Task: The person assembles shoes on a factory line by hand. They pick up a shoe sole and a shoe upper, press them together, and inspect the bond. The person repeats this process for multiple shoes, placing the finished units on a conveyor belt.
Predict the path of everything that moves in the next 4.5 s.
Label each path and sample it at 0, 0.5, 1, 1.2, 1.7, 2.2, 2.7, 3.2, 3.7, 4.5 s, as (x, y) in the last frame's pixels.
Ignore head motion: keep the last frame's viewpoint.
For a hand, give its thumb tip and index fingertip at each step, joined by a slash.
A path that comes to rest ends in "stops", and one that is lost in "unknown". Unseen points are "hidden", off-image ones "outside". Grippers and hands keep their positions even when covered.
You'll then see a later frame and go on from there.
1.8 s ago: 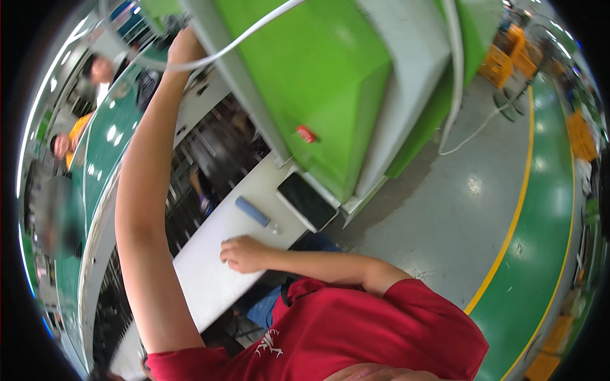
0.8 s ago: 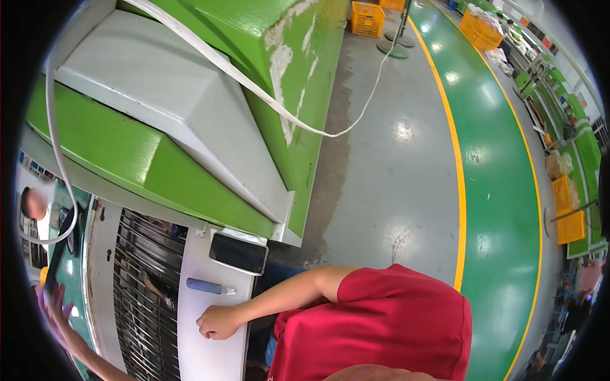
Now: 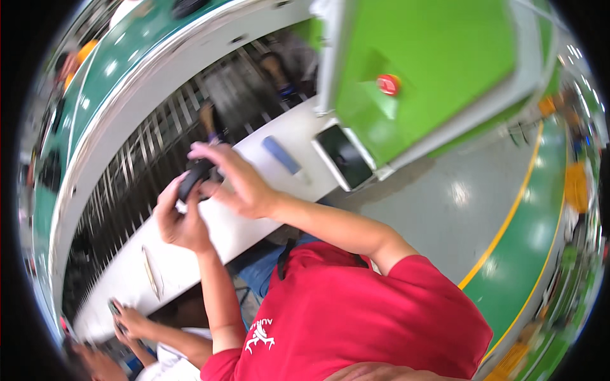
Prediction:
black rubber shoe sole: (196, 178) (246, 210) (221, 167) (227, 181) (240, 188) (249, 180) (214, 181) (214, 188) (213, 191) (193, 209)
glossy black shoe upper on green last: (278, 76) (278, 76) (278, 76) (278, 76) (278, 76) (278, 69) (242, 162) (251, 173) (254, 171) (233, 216)
left hand: (194, 185)/(174, 182) (236, 227)/(233, 216) (189, 177)/(182, 169) (182, 173)/(171, 161) (186, 165)/(196, 162) (206, 164)/(204, 155) (169, 174)/(169, 159) (162, 180)/(166, 168) (159, 183)/(168, 170) (146, 229)/(158, 183)
right hand: (207, 187)/(201, 147) (252, 219)/(248, 202) (211, 163)/(216, 153) (207, 159)/(213, 147) (246, 98)/(260, 75) (274, 85)/(291, 62) (287, 196)/(257, 201) (259, 191)/(255, 146) (272, 217)/(281, 168) (265, 263)/(260, 210)

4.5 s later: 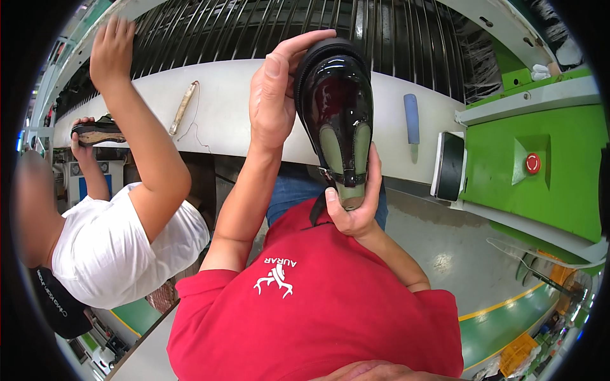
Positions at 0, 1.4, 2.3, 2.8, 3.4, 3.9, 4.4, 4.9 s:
black rubber shoe sole: (311, 86) (317, 70) (316, 72) (314, 74) (314, 75) (310, 80) (314, 75) (347, 69)
glossy black shoe upper on green last: (340, 126) (342, 128) (343, 129) (341, 129) (340, 130) (341, 132) (337, 137) (331, 141)
left hand: (280, 54)/(323, 31) (358, 95)/(336, 42) (359, 94)/(335, 43) (357, 95)/(334, 45) (355, 94)/(333, 46) (357, 99)/(347, 45) (361, 98)/(349, 46) (387, 108)/(371, 53)
right hand: (329, 191)/(369, 144) (334, 195)/(371, 146) (334, 194)/(371, 146) (334, 195)/(370, 146) (335, 194)/(372, 146) (336, 194)/(373, 148) (336, 186)/(375, 146) (350, 182)/(387, 141)

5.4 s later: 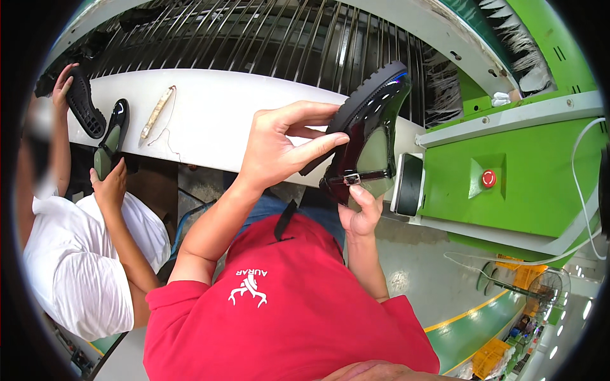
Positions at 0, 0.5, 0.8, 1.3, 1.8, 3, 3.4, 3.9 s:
black rubber shoe sole: (345, 114) (330, 119) (329, 118) (341, 116) (294, 148) (306, 121) (316, 147) (284, 164)
glossy black shoe upper on green last: (369, 141) (361, 139) (362, 138) (319, 145) (275, 187) (285, 153) (301, 174) (317, 151)
left hand: (339, 137)/(338, 106) (328, 133)/(326, 114) (326, 129)/(327, 117) (280, 128)/(287, 95) (230, 132)/(269, 125) (251, 96)/(252, 88) (286, 143)/(291, 108) (238, 76)/(284, 69)
right hand: (355, 190)/(362, 157) (356, 184)/(358, 156) (353, 183)/(362, 156) (324, 188)/(350, 147) (291, 179)/(310, 128) (292, 204)/(310, 177) (317, 220)/(332, 199) (353, 181)/(354, 156)

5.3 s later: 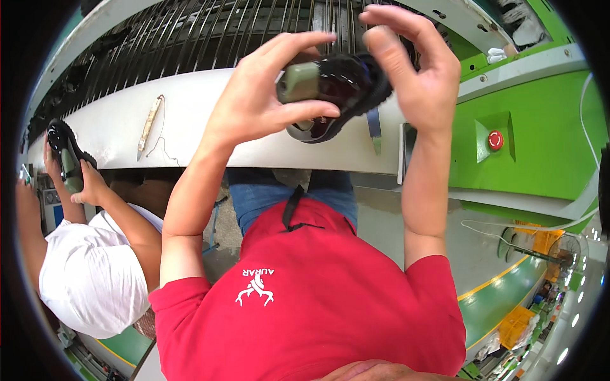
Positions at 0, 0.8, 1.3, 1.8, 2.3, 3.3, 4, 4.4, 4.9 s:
black rubber shoe sole: (370, 95) (333, 86) (337, 87) (341, 87) (354, 84) (257, 184) (266, 152) (264, 149) (298, 141)
glossy black shoe upper on green last: (322, 90) (282, 81) (297, 86) (304, 88) (326, 91) (243, 150) (254, 129) (255, 130) (291, 122)
left hand: (329, 111)/(331, 36) (303, 77)/(284, 43) (313, 94)/(292, 58) (313, 104)/(288, 63) (337, 118)/(308, 65) (184, 132)/(220, 116) (264, 169)/(232, 107) (259, 162)/(237, 101) (286, 146)/(287, 93)
right hand: (365, 43)/(368, 18) (383, 46)/(336, 35) (367, 39)/(318, 38) (370, 47)/(327, 43) (375, 56)/(338, 55) (288, 167)/(262, 108) (277, 144)/(276, 101) (280, 148)/(277, 100) (310, 149)/(308, 111)

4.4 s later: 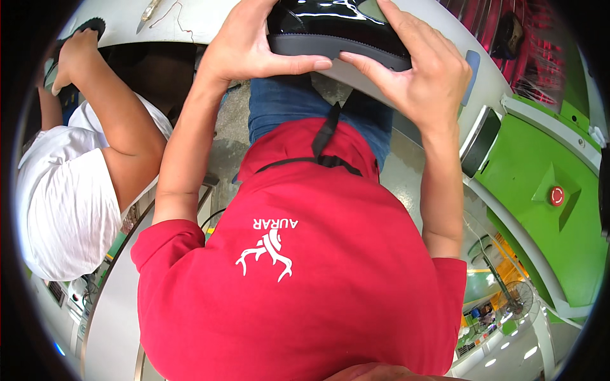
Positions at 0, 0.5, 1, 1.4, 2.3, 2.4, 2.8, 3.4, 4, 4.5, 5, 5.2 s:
black rubber shoe sole: (338, 49) (388, 60) (395, 54) outside (387, 37) (387, 38) (382, 45) (366, 48) (337, 68) (350, 73) (342, 68) (333, 68)
glossy black shoe upper on green last: (335, 19) (390, 33) (394, 28) (450, 14) (407, 28) (406, 28) (403, 31) (395, 31) (363, 48) (380, 56) (364, 49) (361, 45)
left hand: (322, 62)/outside (369, 58)/outside (357, 45)/(392, 1) (396, 20)/outside (366, 38)/outside (366, 37)/outside (362, 39)/outside (341, 47)/outside (320, 32)/outside (358, 20)/outside (322, 4)/outside (304, 5)/outside
right hand: (360, 56)/outside (396, 77)/(421, 34) (390, 69)/(456, 35) (396, 84)/(466, 16) (392, 68)/(465, 36) (392, 67)/(463, 37) (387, 74)/(463, 42) (378, 80)/(460, 43) (369, 101)/(425, 41) (381, 80)/(412, 40) stops

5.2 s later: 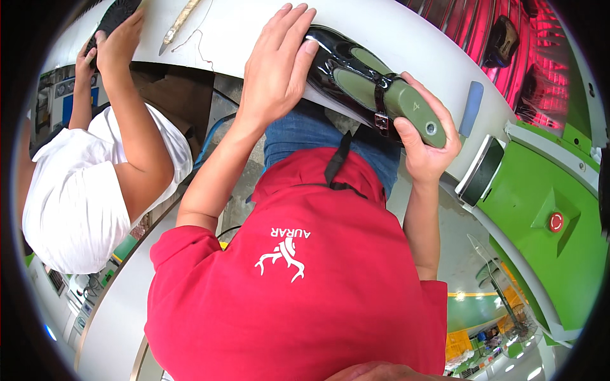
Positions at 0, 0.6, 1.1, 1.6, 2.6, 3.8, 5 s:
black rubber shoe sole: (341, 107) (349, 108) (352, 108) (312, 73) outside (416, 25) (422, 40)
glossy black shoe upper on green last: (367, 84) (367, 82) (370, 82) (379, 85) (387, 51) (436, 46) (442, 57)
left hand: (315, 43)/(316, 10) (357, 151)/(353, 82) (351, 93)/(351, 44) (391, 134)/(386, 66) outside (487, 7)/outside (498, 35)/outside
right hand: (389, 116)/(414, 82) (394, 116)/(421, 86) (393, 113)/(420, 85) (393, 114)/(422, 88) (385, 120)/(459, 84) (399, 92)/(444, 64) (396, 101)/(448, 76)

